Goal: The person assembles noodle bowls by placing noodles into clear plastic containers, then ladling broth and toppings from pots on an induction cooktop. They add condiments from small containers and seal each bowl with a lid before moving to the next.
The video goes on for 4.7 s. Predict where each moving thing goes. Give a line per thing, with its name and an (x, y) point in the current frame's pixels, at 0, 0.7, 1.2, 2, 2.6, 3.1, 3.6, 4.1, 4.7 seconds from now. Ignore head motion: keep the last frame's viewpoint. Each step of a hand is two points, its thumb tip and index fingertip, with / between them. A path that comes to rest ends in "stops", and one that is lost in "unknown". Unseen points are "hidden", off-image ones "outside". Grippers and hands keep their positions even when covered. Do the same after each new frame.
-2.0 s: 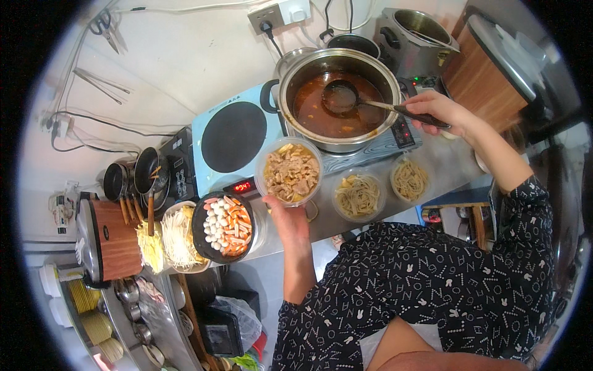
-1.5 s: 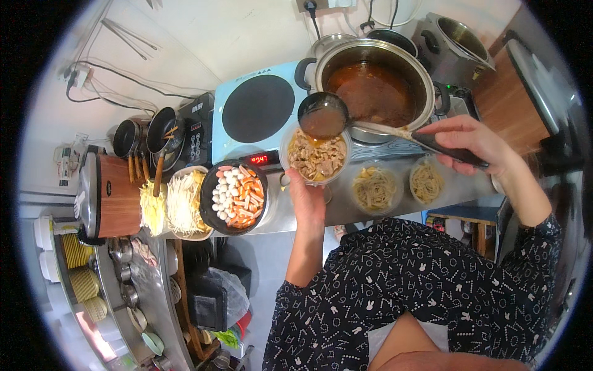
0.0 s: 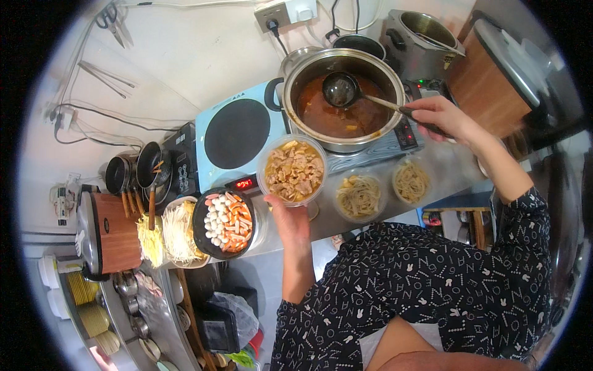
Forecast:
clear plastic bowl of noodles topped with meat: (292, 171) (293, 173) (291, 169) (291, 169) (294, 181) (290, 176) (308, 195) (342, 180) (380, 163)
large black-handled ladle: (382, 103) (332, 153) (374, 102) (386, 100) (343, 162) (361, 124) (384, 98) stops
left hand: (264, 197)/(278, 174) (264, 196)/(280, 173) (263, 197)/(279, 172) (262, 198)/(276, 172) (262, 195)/(276, 173) (261, 205)/(275, 179) (277, 226)/(291, 195) unknown
right hand: (416, 115)/(405, 113) (405, 181)/(382, 152) (418, 125)/(407, 105) (420, 106)/(410, 107) (403, 167)/(384, 159) (420, 126)/(403, 128) (419, 106)/(401, 81) (495, 254)/(487, 248) (457, 145)/(452, 147)

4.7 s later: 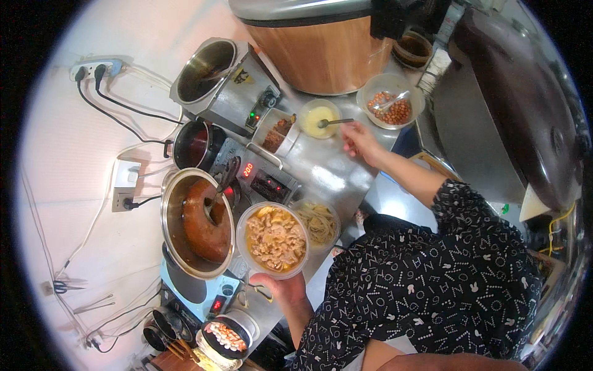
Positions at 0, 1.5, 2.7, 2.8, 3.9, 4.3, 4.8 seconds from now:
clear plastic bowl of noodles topped with meat: (273, 240) hidden (291, 215) (292, 215) (285, 217) stops
small dark spoon: (334, 122) (310, 155) (291, 190) (297, 163) (300, 180) stops
metal spice spoon: (288, 122) (288, 122) (288, 122) (288, 122) (290, 115) (274, 144) (268, 140)
right hand: (340, 129)/(340, 130) (324, 152)/(320, 150) (322, 181)/(313, 178) (327, 164)/(317, 160) (301, 101)/(301, 100) (298, 114)/(298, 118) (281, 132)/(277, 128)

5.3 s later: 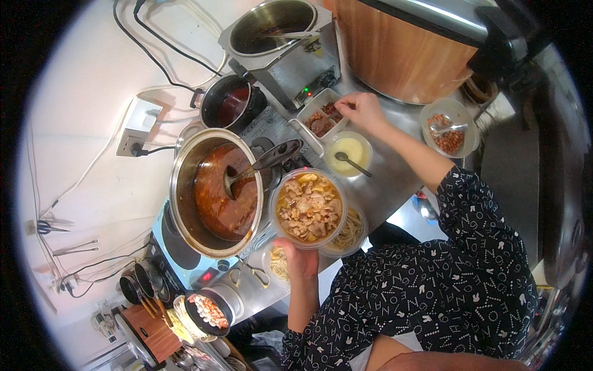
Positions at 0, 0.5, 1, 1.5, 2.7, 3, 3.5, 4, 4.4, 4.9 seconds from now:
clear plastic bowl of noodles topped with meat: (309, 208) (322, 194) (325, 189) (321, 189) (316, 198) stops
metal spice spoon: (329, 118) (336, 143) (347, 152) (339, 150) (332, 110) (341, 103) (340, 119) (340, 119) (331, 112) (344, 104)
left hand: (271, 240)/(293, 209) (281, 220)/(307, 193) (284, 215)/(309, 186) (282, 216)/(305, 188) (277, 227)/(298, 196) (276, 228)/(300, 198) (279, 219)/(303, 190) unknown
right hand: (338, 107)/(338, 104) (365, 125)/(358, 126) (373, 136)/(366, 137) (367, 135)/(359, 134) (344, 109)/(342, 105) (354, 94)/(355, 96) (370, 104)/(364, 106) (370, 122)/(363, 115) (342, 111)/(340, 106) (365, 91)/(362, 94)

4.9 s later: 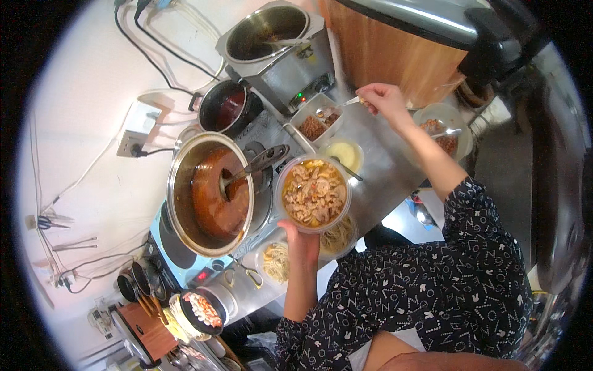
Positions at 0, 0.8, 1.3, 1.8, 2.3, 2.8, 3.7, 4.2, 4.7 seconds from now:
clear plastic bowl of noodles topped with meat: (313, 193) (315, 205) (250, 250) (200, 198) (202, 133) (210, 120) (200, 126) (179, 194) hidden
metal spice spoon: (340, 106) (328, 124) stops
small steel ladle with grey handle: (286, 42) (286, 42) (272, 43) (280, 29) (267, 6) (225, 50) (246, 42) (277, 41) (290, 48)
left hand: (275, 219)/(298, 194) (274, 232)/(297, 200) (210, 293)/(231, 248) (161, 247)/(184, 199) (159, 170)/(193, 138) (168, 152)/(204, 124) (158, 160)/(193, 131) (145, 243)/(168, 200) unknown
right hand: (361, 92)/(357, 95) (339, 129)/(331, 114) (284, 54)/(274, 48) (278, 19)/(285, 18) outside outside/(250, 10) outside/(295, 3) (284, 49)/(281, 45) (332, 81)/(332, 88)

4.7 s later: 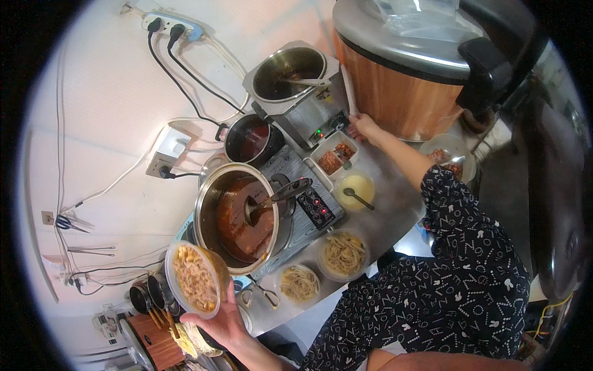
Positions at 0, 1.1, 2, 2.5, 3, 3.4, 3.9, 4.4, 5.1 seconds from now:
clear plastic bowl of noodles topped with meat: hidden (228, 310) outside outside outside outside outside outside outside
right hand: (347, 113)/(347, 120) (367, 123)/(363, 116) (241, 358)/(238, 357) outside outside outside outside outside outside

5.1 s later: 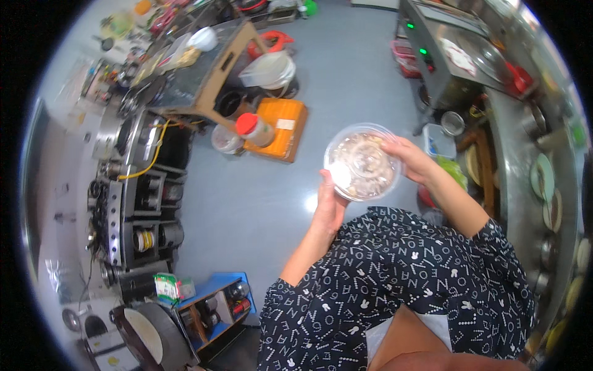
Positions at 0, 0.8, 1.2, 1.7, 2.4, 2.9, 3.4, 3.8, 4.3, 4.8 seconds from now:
clear plastic bowl of noodles topped with meat: (362, 165) (207, 199) (195, 258) (203, 343) outside outside outside outside stops
clear round plastic lid: (362, 160) (203, 200) (192, 260) (202, 345) outside outside outside outside stops
left hand: (319, 168)/(346, 158) (224, 206)/(228, 196) (208, 265)/(212, 253) (215, 347)/(216, 336) outside outside outside outside outside outside
right hand: (381, 144)/(367, 138) (222, 153)/(233, 169) (188, 227)/(200, 233) (190, 335)/(206, 334) outside outside/(206, 368) outside outside outside outside

